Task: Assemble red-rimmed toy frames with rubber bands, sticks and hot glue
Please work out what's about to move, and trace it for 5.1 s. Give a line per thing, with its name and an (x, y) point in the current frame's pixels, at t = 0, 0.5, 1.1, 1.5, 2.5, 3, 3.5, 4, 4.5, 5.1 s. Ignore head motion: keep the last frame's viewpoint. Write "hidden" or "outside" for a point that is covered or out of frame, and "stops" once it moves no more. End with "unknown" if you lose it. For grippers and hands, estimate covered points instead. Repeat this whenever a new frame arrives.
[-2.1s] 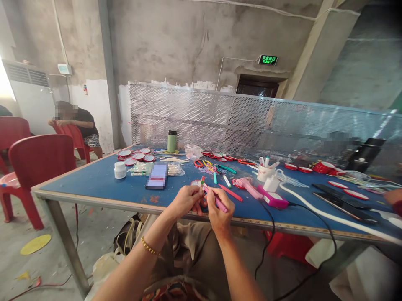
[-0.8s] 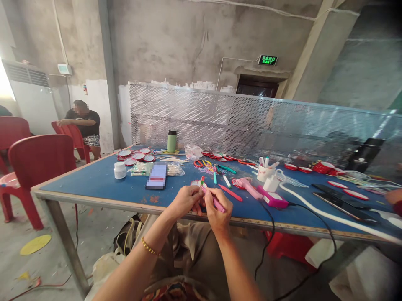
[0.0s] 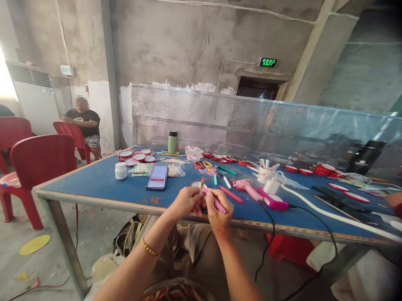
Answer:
pink marker pen: (215, 201) (218, 201) (221, 200) (219, 193) (216, 197) stops

